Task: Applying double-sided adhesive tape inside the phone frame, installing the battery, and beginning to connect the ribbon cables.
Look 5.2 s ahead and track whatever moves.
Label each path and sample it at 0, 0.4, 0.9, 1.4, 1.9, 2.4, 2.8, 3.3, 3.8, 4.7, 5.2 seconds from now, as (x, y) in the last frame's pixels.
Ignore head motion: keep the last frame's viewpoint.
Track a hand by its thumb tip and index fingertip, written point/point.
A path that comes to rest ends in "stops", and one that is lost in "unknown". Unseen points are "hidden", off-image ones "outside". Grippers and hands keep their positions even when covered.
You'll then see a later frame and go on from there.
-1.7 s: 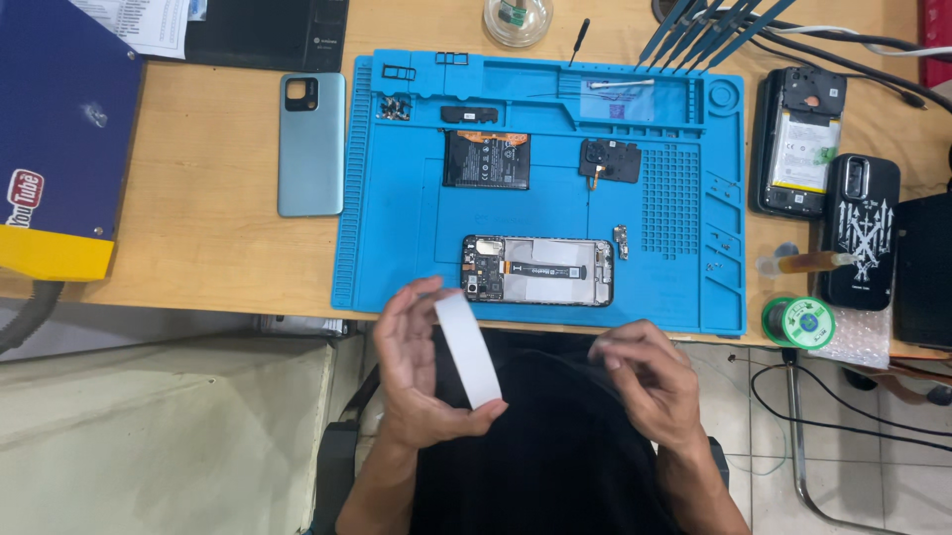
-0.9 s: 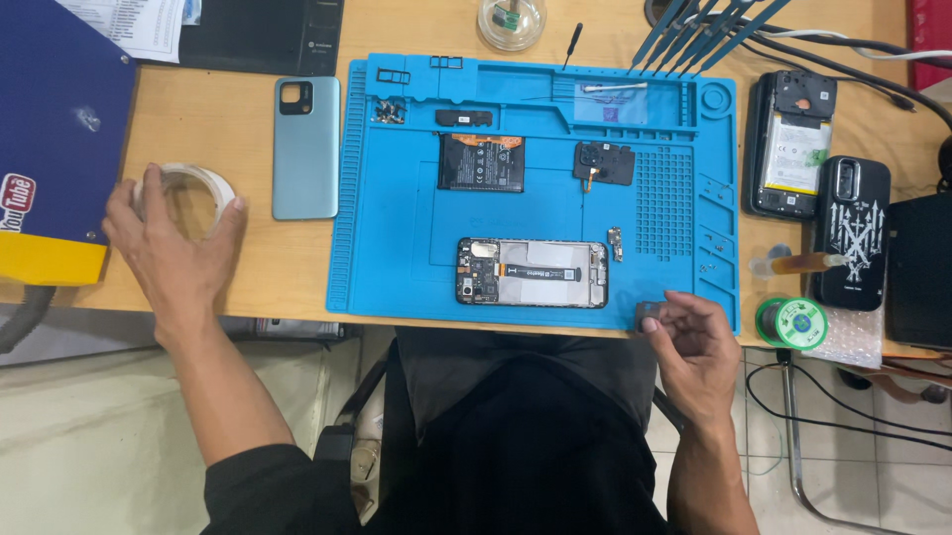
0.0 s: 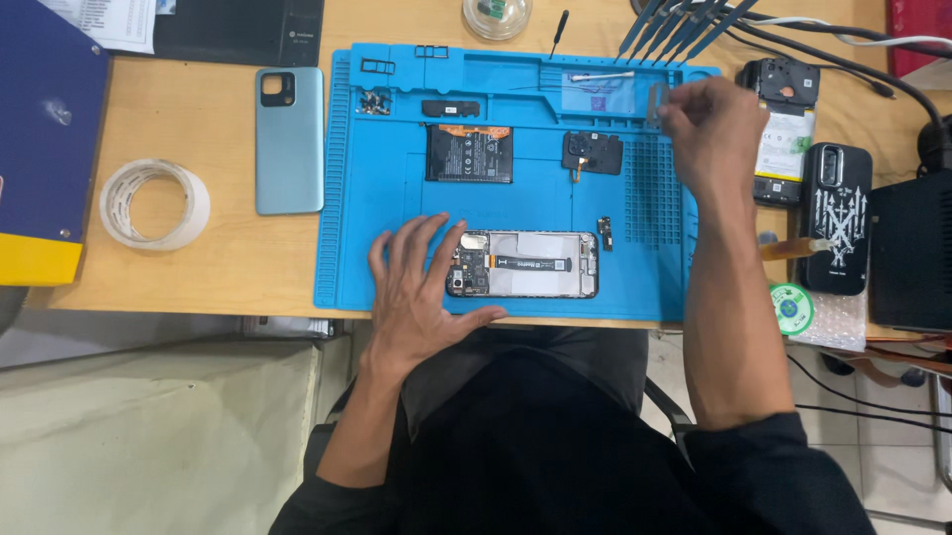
white tape strip with paper backing: (544, 245) (544, 245) (544, 245) (550, 244) (549, 243) (532, 243) (535, 244) (541, 239) (522, 239) (506, 239) (506, 239)
left hand: (505, 312)/(462, 225) (506, 312)/(464, 227) (530, 256)/(508, 247) (535, 257)/(530, 251) (549, 263)/(547, 238) (542, 313)/(523, 227) (537, 305)/(526, 237) (534, 305)/(521, 239) (531, 316)/(517, 237) (517, 309)/(510, 255) (517, 310)/(512, 256)
right hand: (665, 104)/(668, 101) (673, 93)/(678, 81) (566, 238)/(567, 234) (567, 241)/(569, 231) (554, 252)/(554, 250) (556, 248)/(559, 255) (563, 246)/(567, 253) (577, 242)/(579, 242) (538, 247)/(550, 220) (532, 247)/(542, 220) (532, 247)/(539, 223)

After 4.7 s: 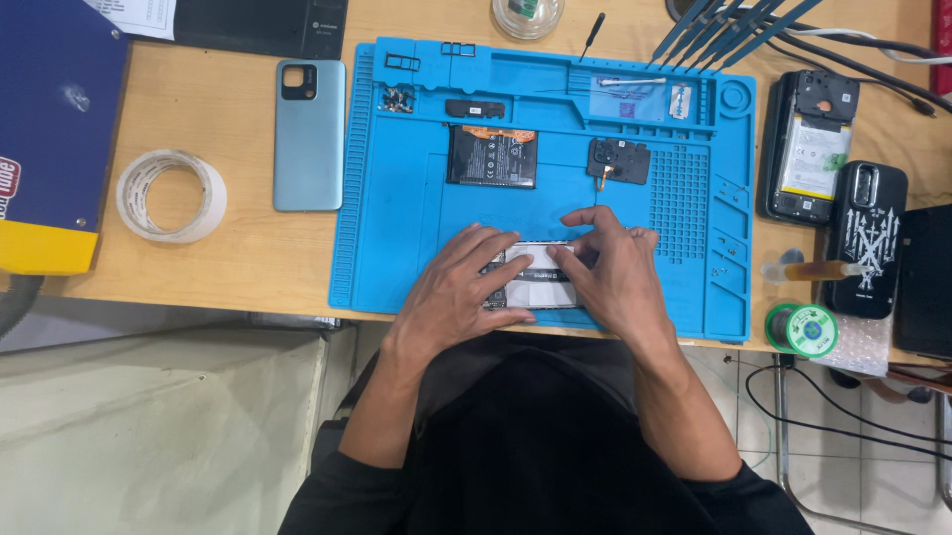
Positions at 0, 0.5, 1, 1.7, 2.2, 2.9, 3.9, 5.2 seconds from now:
left hand: (536, 317)/(532, 262) (536, 319)/(533, 263) (538, 315)/(534, 264) (537, 321)/(533, 262) (536, 310)/(532, 261) (532, 312)/(541, 248) (532, 316)/(540, 292) (530, 313)/(546, 289)
right hand: (554, 255)/(566, 227) (555, 255)/(563, 231) (556, 251)/(570, 224) (511, 316)/(532, 262) (551, 304)/(560, 263) (591, 306)/(590, 295) (580, 302)/(576, 295) (560, 334)/(571, 297)

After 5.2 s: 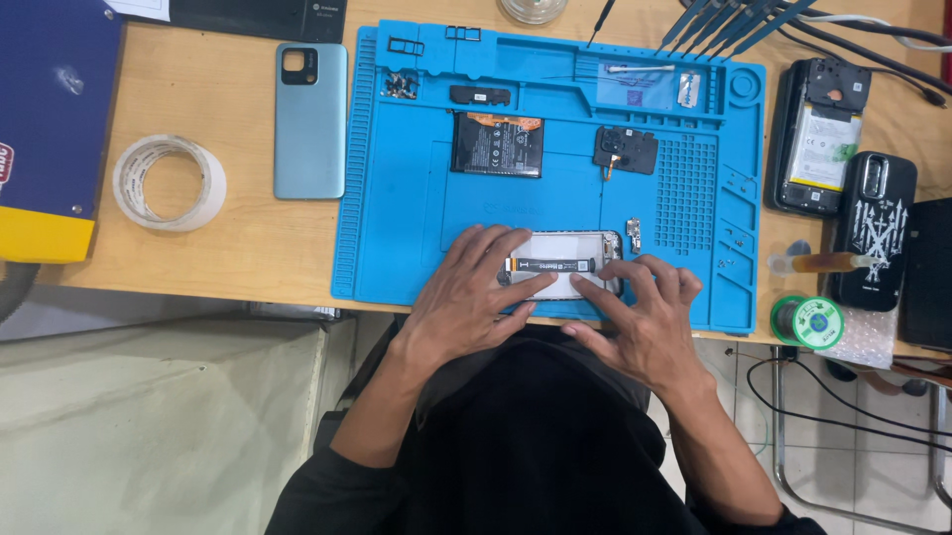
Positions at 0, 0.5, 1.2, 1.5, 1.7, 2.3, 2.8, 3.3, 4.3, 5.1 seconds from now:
metal tweezers: hidden hidden hidden hidden hidden hidden hidden hidden (749, 2) (589, 319)
left hand: (532, 303)/(550, 279) (533, 305)/(543, 281) (531, 309)/(541, 298) (530, 311)/(530, 297) (526, 313)/(525, 296) (532, 307)/(534, 239) (531, 306)/(534, 240) (537, 302)/(549, 256) (539, 304)/(543, 277) (539, 304)/(530, 240)
right hand: (563, 324)/(575, 287) (545, 327)/(554, 289) (573, 313)/(572, 301) (575, 299)/(578, 299) (539, 298)/(546, 298) (544, 287)/(554, 283) (562, 276)/(569, 273) (558, 268)/(565, 266) (696, 15)/(713, 27) (548, 288)/(548, 278)

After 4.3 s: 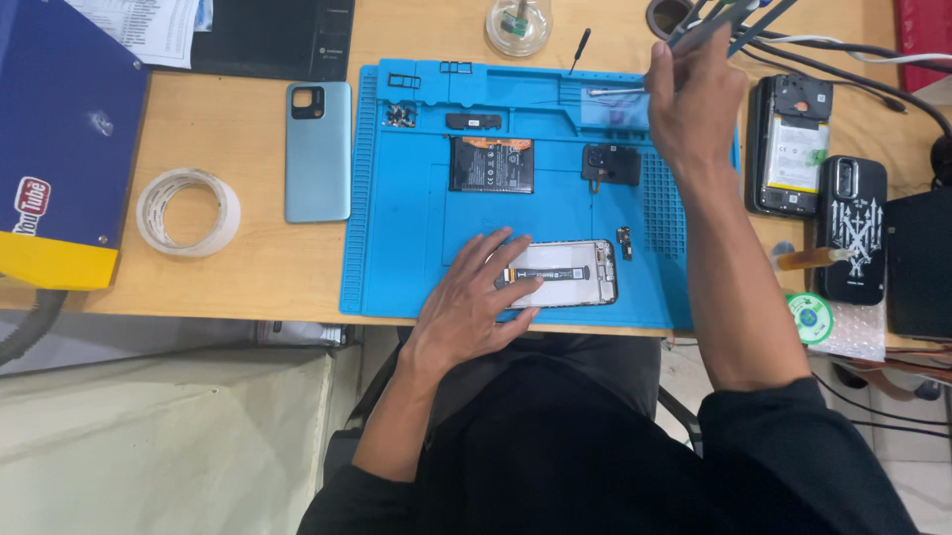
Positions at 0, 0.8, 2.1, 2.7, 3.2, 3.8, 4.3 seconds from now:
metal tweezers: (705, 30) (583, 322) (584, 322) (588, 320) (594, 322) (590, 323) (597, 308)
left hand: (535, 310)/(538, 285) (536, 312)/(524, 251) (536, 308)/(526, 255) (534, 307)/(525, 267) stops
right hand: (660, 43)/(676, 52) (543, 294)/(543, 285) (544, 292)/(545, 280) (545, 287)/(547, 280) (549, 290)/(552, 282) (545, 289)/(547, 280) (556, 279)/(555, 274)

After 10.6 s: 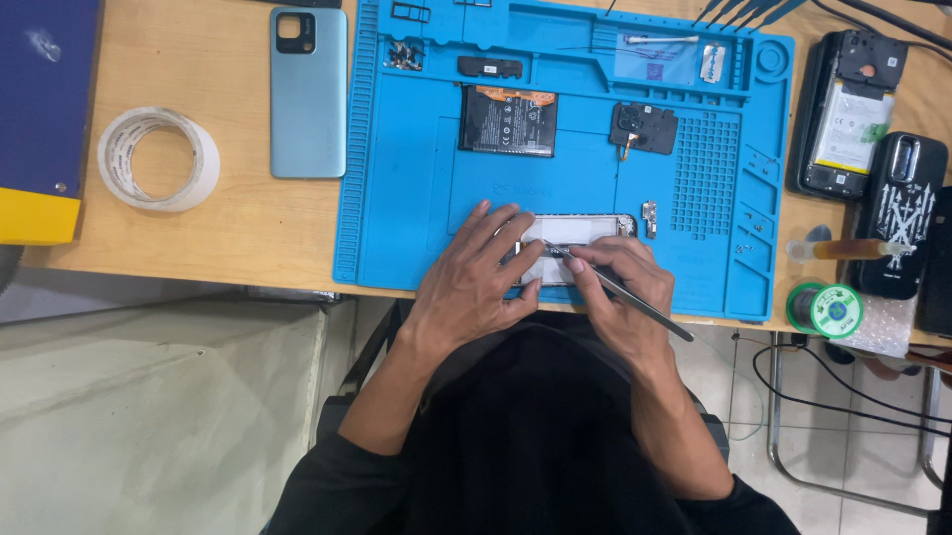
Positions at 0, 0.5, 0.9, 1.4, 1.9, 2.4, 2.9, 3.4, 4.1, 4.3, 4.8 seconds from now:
metal tweezers: (626, 294) (626, 293) (628, 292) (626, 305) (617, 300) (629, 294) (636, 300) (624, 301) (622, 301) (627, 297) (674, 317)
white tape strip with paper backing: (571, 229) (571, 229) (571, 229) (571, 229) (571, 229) (571, 229) (571, 229) (571, 229) (574, 229) (581, 224) (609, 227)
left hand: (539, 280)/(544, 245) (537, 281)/(546, 242) (537, 280)/(549, 241) (536, 280)/(549, 239) (536, 280)/(551, 237) (539, 281)/(545, 244) (535, 281)/(549, 236) (535, 282)/(552, 231) stops
right hand: (573, 257)/(576, 254) (576, 253)/(578, 254) (580, 250)/(580, 250) (572, 266)/(578, 256) (568, 264)/(571, 256) (580, 251)/(583, 249) (586, 261)/(593, 251) (579, 265)/(588, 259) (577, 257)/(582, 255) (592, 252)/(596, 254) (645, 257)/(647, 262)

